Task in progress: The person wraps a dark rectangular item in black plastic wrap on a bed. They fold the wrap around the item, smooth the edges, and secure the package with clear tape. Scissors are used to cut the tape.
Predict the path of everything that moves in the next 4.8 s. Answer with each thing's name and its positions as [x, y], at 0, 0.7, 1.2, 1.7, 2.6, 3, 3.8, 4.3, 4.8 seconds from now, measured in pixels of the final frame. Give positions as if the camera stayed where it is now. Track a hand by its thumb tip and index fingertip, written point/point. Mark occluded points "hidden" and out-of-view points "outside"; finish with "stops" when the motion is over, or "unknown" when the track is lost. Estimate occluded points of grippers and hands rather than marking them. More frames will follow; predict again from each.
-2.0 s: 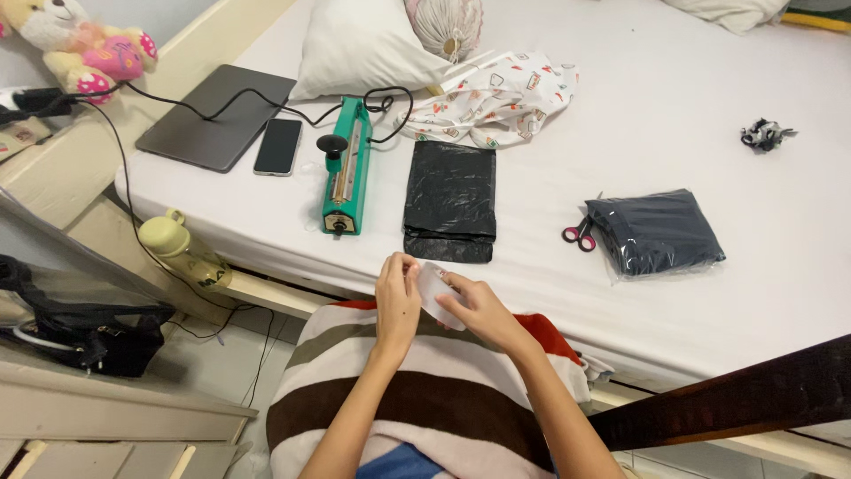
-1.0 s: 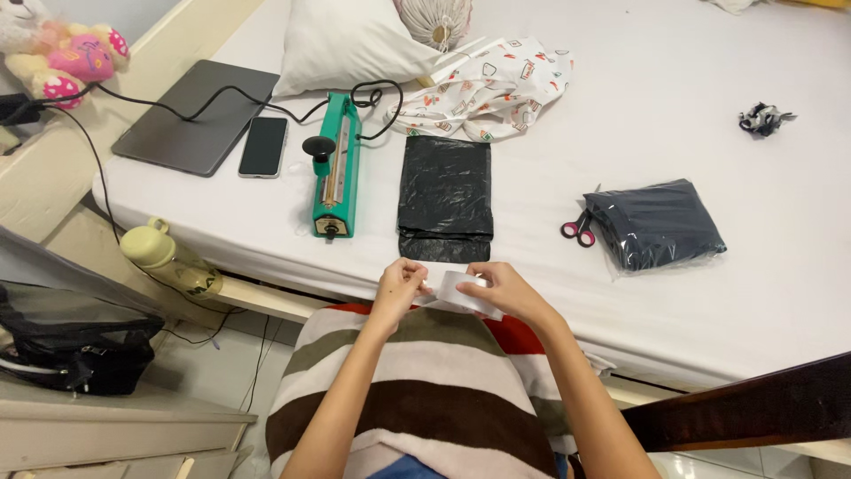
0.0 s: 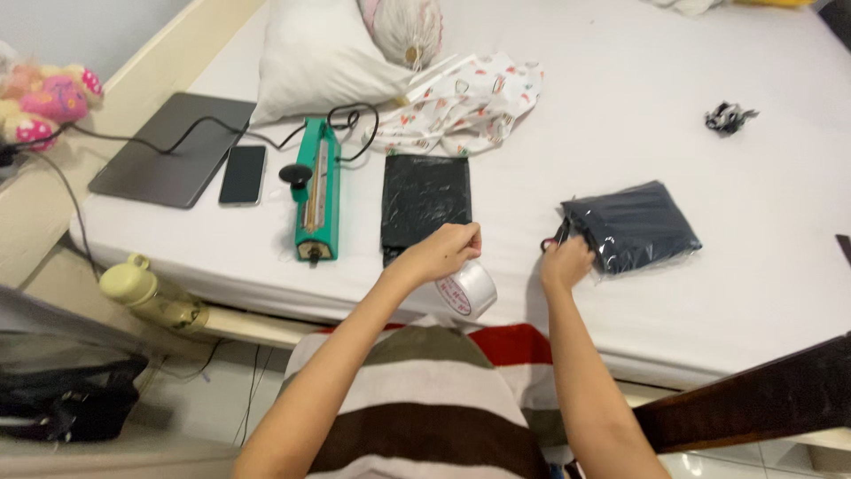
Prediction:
clear tape roll: [467, 290] [497, 209] [497, 208] [529, 215] stops
black and pink scissors: [557, 236] [554, 230] [545, 214] [563, 226] [575, 260] stops
left hand: [477, 250]/[471, 250] [514, 180]/[518, 186] [510, 176]/[519, 178] [420, 217]/[420, 211] [422, 253]/[424, 236] [393, 243]/[400, 232] [404, 270]/[413, 249] [400, 271]/[412, 251] [402, 271]/[421, 247]
right hand: [551, 242]/[569, 245] [554, 261]/[586, 245] [557, 234]/[565, 228] [575, 254]/[584, 248] [427, 246]/[429, 245] [451, 239]/[451, 239] [432, 254]/[433, 257] stops

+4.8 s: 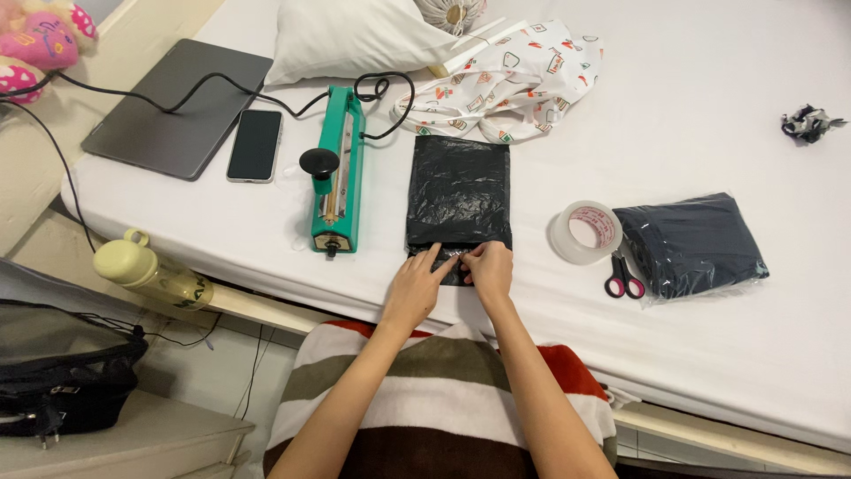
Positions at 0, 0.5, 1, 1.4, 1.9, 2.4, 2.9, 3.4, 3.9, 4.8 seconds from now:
black plastic-wrapped package: [459, 208] [459, 209] [460, 209] [458, 209] [459, 211] [461, 214] [460, 218] [468, 230] [466, 258] [463, 254]
left hand: [430, 280]/[453, 254] [430, 279]/[441, 253] [432, 280]/[443, 252] [429, 282]/[441, 254] [424, 282]/[441, 253] [423, 292]/[444, 265] [413, 269]/[418, 262] [425, 222]/[428, 216] [401, 168]/[402, 164] [430, 203]/[414, 171]
right hand: [465, 255]/[467, 262] [474, 249]/[469, 262] [495, 250]/[486, 255] [459, 272]/[454, 250] [463, 281]/[472, 254] [474, 293]/[484, 260] [500, 308]/[483, 259] [504, 275]/[509, 236] [519, 207]/[518, 186] [499, 218]/[470, 193]

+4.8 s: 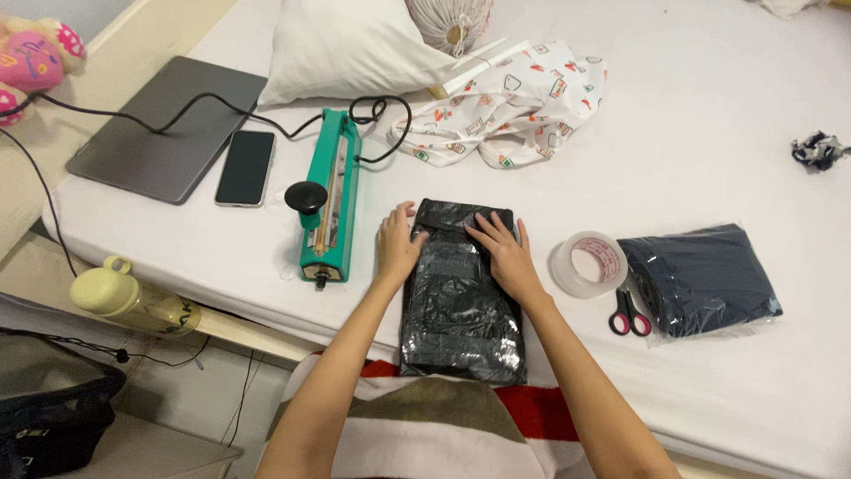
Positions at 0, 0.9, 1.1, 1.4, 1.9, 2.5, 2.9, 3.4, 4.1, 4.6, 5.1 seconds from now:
clear tape roll: [588, 265] [588, 265] [588, 265] [588, 265] [588, 265] [587, 261] [492, 295] [458, 338] [451, 363] [470, 416] [447, 348]
left hand: [426, 235]/[410, 202] [418, 237]/[420, 227] [447, 249]/[447, 230] [452, 264]/[436, 232] [446, 261]/[437, 229] [431, 256]/[426, 236] [466, 308]/[471, 270] [453, 375]/[473, 375] [426, 390]/[427, 378] outside/[493, 448] [458, 423]/[436, 423]
right hand: [498, 253]/[468, 227] [496, 241]/[496, 214] [487, 252]/[481, 224] [484, 255]/[474, 230] [503, 252]/[501, 230] [562, 278]/[579, 268] [545, 316]/[519, 305] [515, 453]/[473, 388] [498, 453]/[450, 411] [505, 450]/[477, 442] [487, 369]/[483, 352]

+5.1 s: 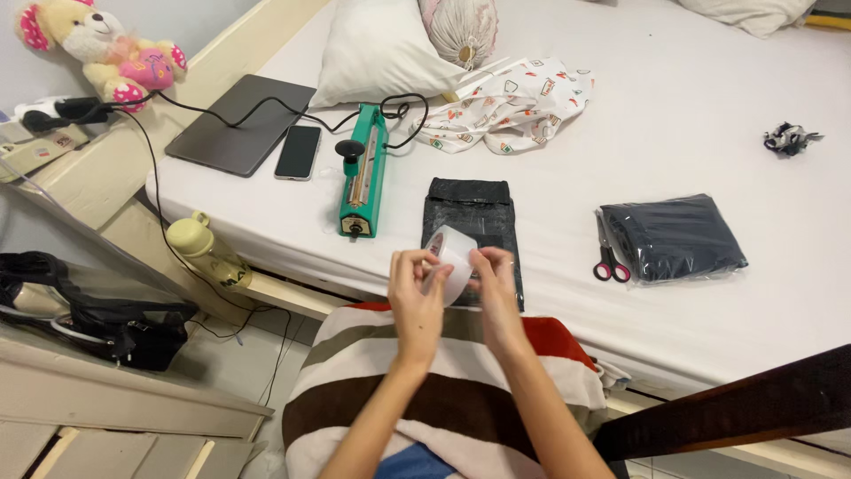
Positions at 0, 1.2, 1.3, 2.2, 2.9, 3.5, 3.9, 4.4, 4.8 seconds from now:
clear tape roll: [451, 263] [441, 263] [440, 265] [458, 235] [507, 196] [545, 215] [550, 220] [555, 216] [545, 201]
left hand: [451, 265]/[435, 264] [431, 279]/[443, 266] [436, 280]/[439, 276] [432, 202]/[415, 187] [427, 165]/[404, 153] [425, 192]/[405, 180] [430, 197]/[414, 185] [542, 97]/[545, 70] [598, 80]/[619, 64]
right hand: [477, 251]/[476, 249] [439, 286]/[430, 259] [439, 290]/[429, 261] [460, 225]/[459, 225] [506, 162]/[499, 168] [514, 189]/[522, 185] [518, 199]/[529, 191] [581, 197]/[581, 200] [590, 276]/[608, 279]

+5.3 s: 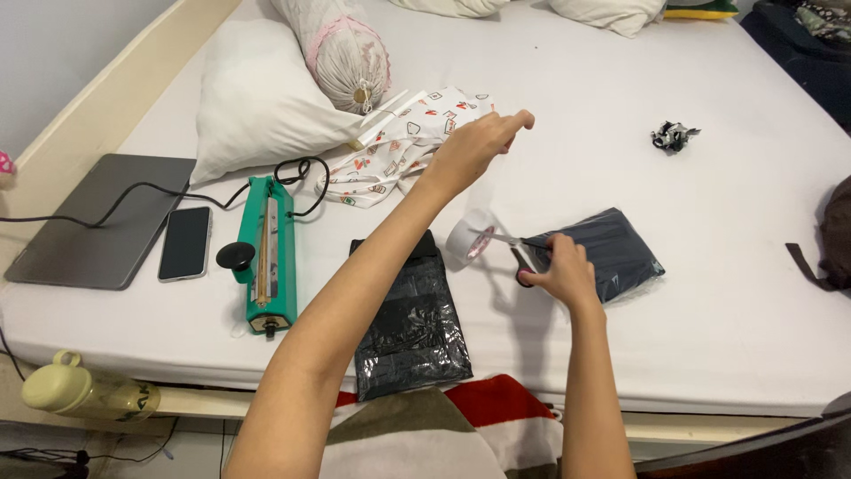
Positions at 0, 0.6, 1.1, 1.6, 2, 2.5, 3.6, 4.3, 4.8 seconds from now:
clear tape roll: [471, 237] [491, 225] stops
black and pink scissors: [520, 253] [533, 242] [520, 304] [514, 283] stops
left hand: [502, 140]/[523, 124] [485, 134]/[506, 89] [423, 216]/[413, 147] [332, 243]/[306, 193] [339, 269]/[311, 240] [345, 254]/[319, 228] stops
right hand: [519, 277]/[547, 246] [538, 267]/[555, 262] [509, 264]/[520, 262] [395, 325]/[379, 284] [430, 293]/[432, 285] [430, 246]/[433, 244] [440, 244]/[444, 244] stops

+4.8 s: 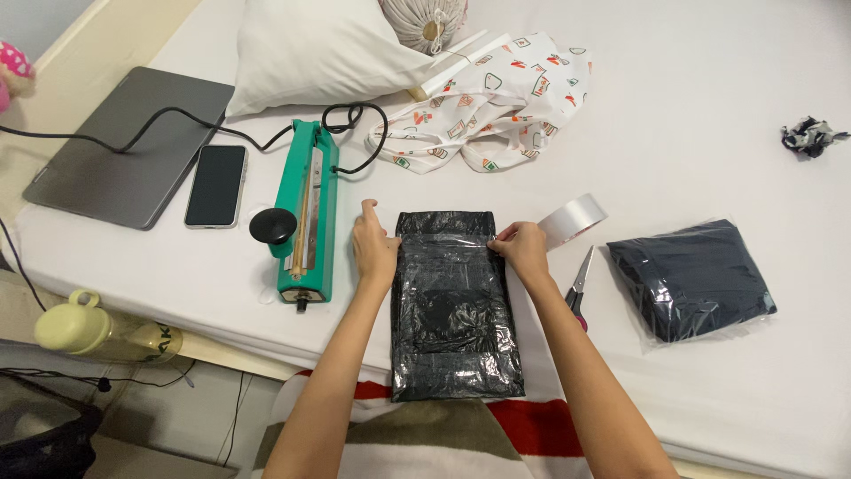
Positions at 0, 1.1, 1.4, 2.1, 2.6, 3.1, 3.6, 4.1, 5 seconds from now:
black plastic-wrapped package: [455, 305] [455, 305] [455, 305] [455, 305] [455, 305] [453, 311] [418, 301] [418, 292] [443, 236]
left hand: [395, 241]/[373, 204] [428, 245]/[429, 226] [442, 266]/[433, 235] [430, 265]/[410, 230] [433, 273]/[420, 246] [417, 277]/[410, 257] [411, 292]/[398, 263] [394, 267]/[391, 252] [385, 307]/[406, 300]
right hand: [492, 244]/[502, 241] [452, 246]/[456, 219] [461, 268]/[466, 233] [467, 264]/[478, 230] [475, 272]/[470, 245] [559, 279]/[534, 276] [590, 292]/[576, 283] [489, 276]/[485, 277] [523, 274]/[506, 270]

